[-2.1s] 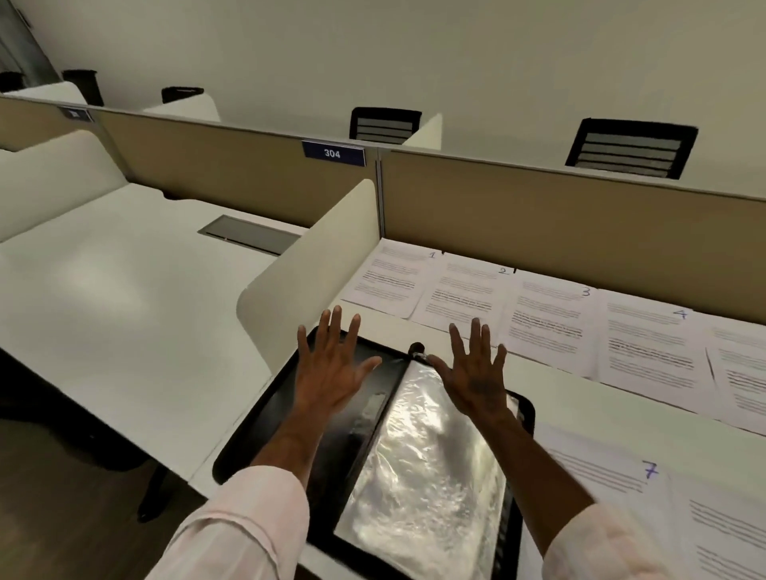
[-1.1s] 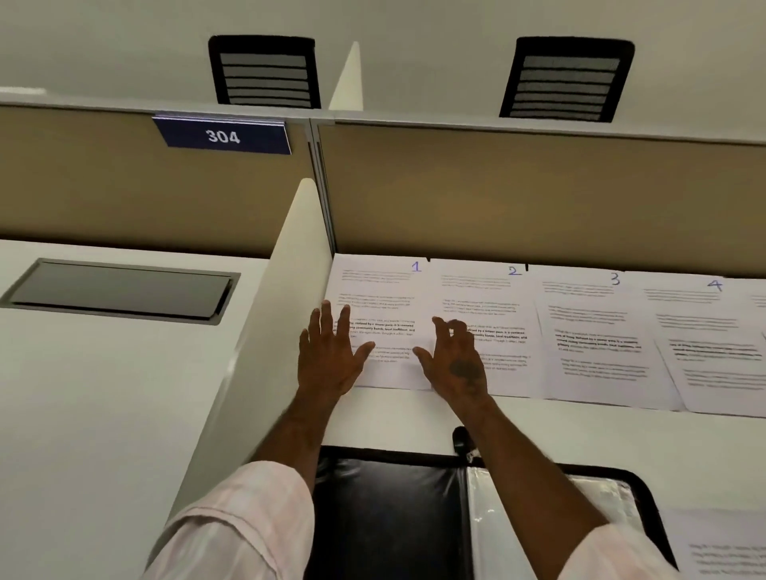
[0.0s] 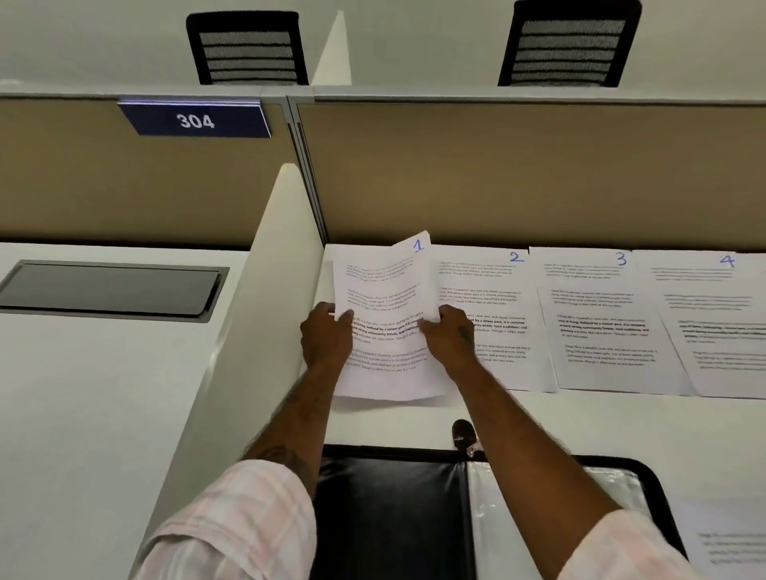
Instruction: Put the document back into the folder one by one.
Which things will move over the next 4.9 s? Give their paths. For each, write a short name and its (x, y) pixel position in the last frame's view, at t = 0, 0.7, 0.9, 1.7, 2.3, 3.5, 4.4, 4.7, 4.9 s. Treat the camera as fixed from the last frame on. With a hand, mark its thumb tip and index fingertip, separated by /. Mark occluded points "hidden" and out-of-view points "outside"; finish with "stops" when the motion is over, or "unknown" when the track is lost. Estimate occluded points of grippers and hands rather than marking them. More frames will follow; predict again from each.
printed sheet numbered 1: (385, 321) (477, 496) (519, 567) outside outside outside outside outside outside
clear plastic sleeve: (497, 532) (497, 532) (497, 532) (497, 532) (497, 532) (483, 442) (504, 435) (510, 440) (511, 443)
left hand: (349, 310)/(334, 307) (413, 476)/(403, 495) (463, 565)/outside outside outside outside outside outside outside
right hand: (421, 320)/(429, 315) (535, 515)/(527, 487) outside/(576, 562) outside outside outside outside outside outside

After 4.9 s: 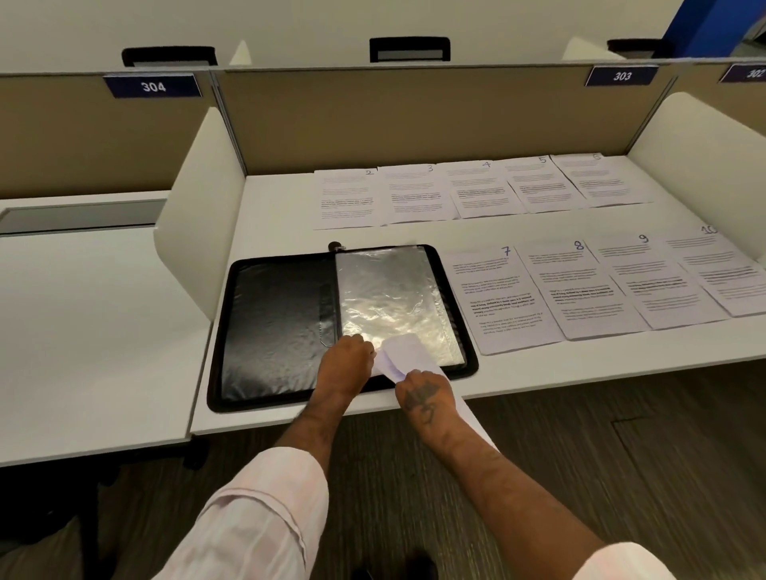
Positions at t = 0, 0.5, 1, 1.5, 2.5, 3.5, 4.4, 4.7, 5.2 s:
printed sheet numbered 1: (421, 373) (405, 407) (400, 386) (398, 376) (387, 321) (387, 303) (329, 269) (298, 302) (316, 318)
clear plastic sleeve: (394, 305) (395, 302) (391, 300) (391, 307) (387, 313) (388, 311) (330, 279) (299, 315) (316, 331)
left hand: (371, 348)/(367, 353) (390, 343)/(384, 344) (395, 360)/(390, 357) (377, 365)/(373, 365) (372, 369)/(372, 369) (390, 359)/(383, 352) (322, 316)/(296, 280) (234, 364)/(241, 345) (222, 386)/(224, 379)
right hand: (407, 391)/(395, 358) (419, 368)/(421, 356) (426, 351)/(445, 347) (432, 414)/(432, 399) (426, 353)/(433, 338) (426, 340)/(442, 326) (322, 323)/(326, 322) (321, 364)/(333, 330) (332, 375)/(352, 348)

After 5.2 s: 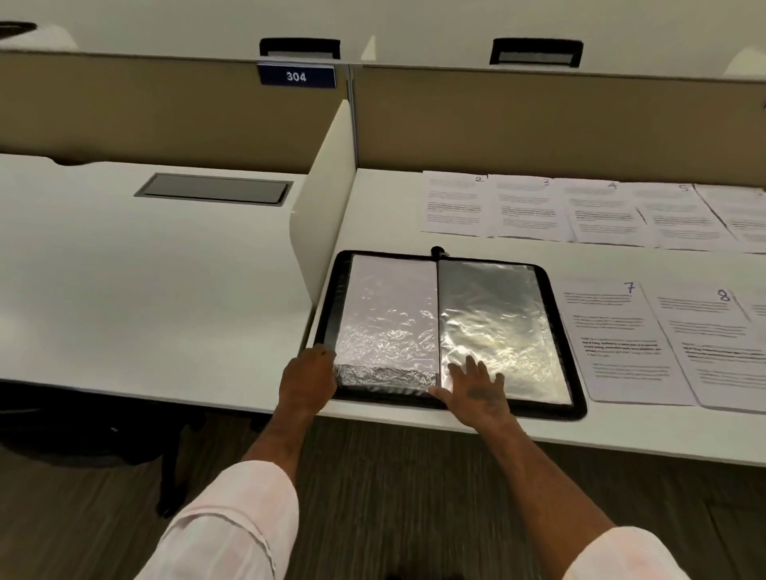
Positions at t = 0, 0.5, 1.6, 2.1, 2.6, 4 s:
printed sheet numbered 2: (455, 203) (455, 203) (455, 203) (460, 205) (462, 202) (497, 300)
left hand: (326, 372)/(327, 365) (399, 299)/(390, 257) (445, 197)/(421, 191) (447, 202)/(422, 200) (437, 193)/(425, 193) (496, 297)/(484, 295)
right hand: (431, 386)/(451, 362) (466, 279)/(484, 276) (476, 200)/(493, 196) (473, 210)/(494, 202) (490, 196)/(493, 203) (503, 282)/(507, 298)

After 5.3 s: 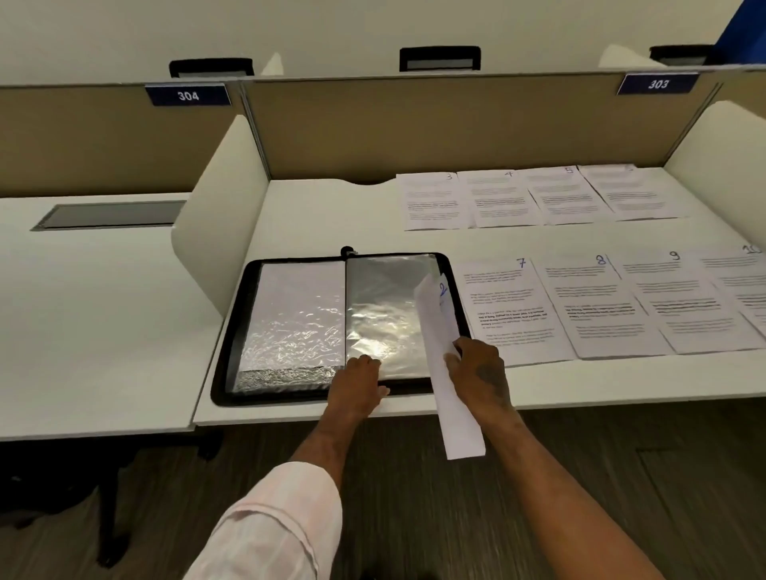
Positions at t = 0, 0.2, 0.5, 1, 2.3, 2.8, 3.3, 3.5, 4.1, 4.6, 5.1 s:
printed sheet numbered 2: (449, 365) (446, 364) (445, 353) (441, 350) (403, 389) (435, 394) (402, 418) (389, 413) (397, 385) (402, 374) (395, 349)
left hand: (389, 386)/(377, 361) (380, 380)/(376, 371) (370, 365)/(372, 370) (371, 361)/(376, 365) (367, 359)/(370, 356) (366, 352)/(368, 368) (374, 350)/(366, 360) (381, 346)/(374, 350) (378, 363)/(374, 364) (379, 359)/(374, 363) (377, 356)/(372, 359)
right hand: (448, 349)/(454, 350) (448, 351)/(454, 351) (449, 338)/(457, 338) (446, 334)/(455, 329) (415, 440)/(405, 403) (435, 414)/(431, 399) (383, 394)/(400, 374) (408, 374)/(411, 362) (423, 353)/(449, 349) (427, 402)/(434, 394) (434, 402)/(436, 397)

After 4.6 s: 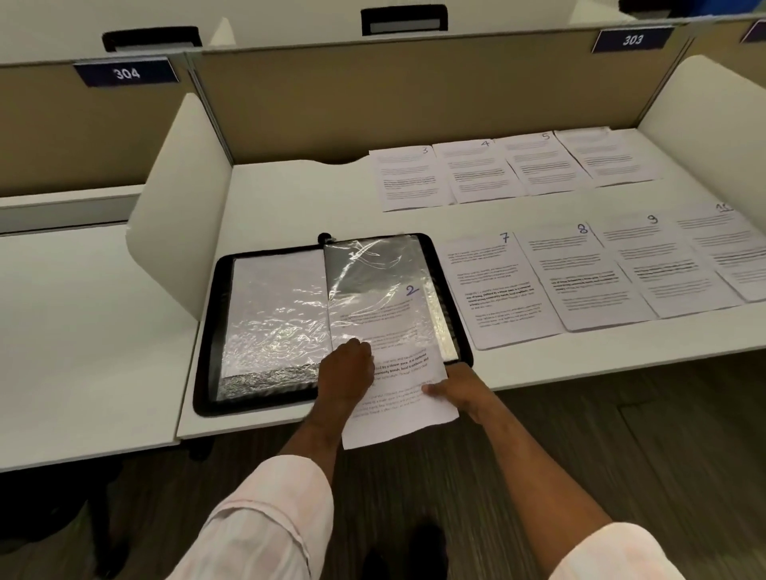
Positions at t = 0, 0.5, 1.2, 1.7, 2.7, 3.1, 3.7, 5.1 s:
printed sheet numbered 2: (394, 365) (384, 340) (375, 318) (377, 309) (377, 299) (375, 294) (290, 287) (256, 309)
clear plastic sleeve: (382, 300) (380, 303) (375, 301) (377, 303) (377, 304) (375, 300) (292, 299) (254, 317)
left hand: (368, 352)/(364, 356) (366, 349)/(362, 352) (367, 352)/(364, 353) (397, 347)/(386, 334) (404, 350)/(398, 338) (401, 349)/(402, 326) (261, 337)/(243, 301) (356, 220)/(330, 195)
right hand: (422, 391)/(428, 381) (429, 391)/(430, 384) (424, 341)/(430, 320) (419, 322)/(437, 307) (421, 343)/(434, 308) (421, 329)/(426, 290) (311, 338)/(312, 303) (395, 227)/(419, 210)

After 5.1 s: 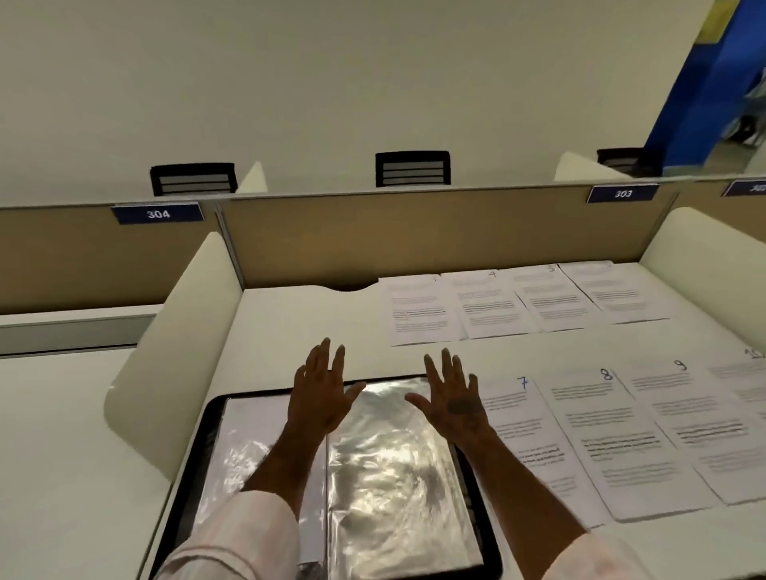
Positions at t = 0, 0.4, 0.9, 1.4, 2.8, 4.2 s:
printed sheet numbered 3: (419, 309) (419, 309) (419, 309) (415, 308) (398, 384) (418, 493)
left hand: (364, 379)/(337, 346) (405, 329)/(379, 310) (403, 309)/(378, 298) (405, 307)/(381, 307) (372, 368)/(362, 374) (393, 479)/(385, 492)
right hand: (407, 388)/(431, 361) (444, 333)/(459, 329) (444, 308)/(460, 309) (427, 313)/(446, 307) (424, 366)/(423, 350) (430, 461)/(431, 453)

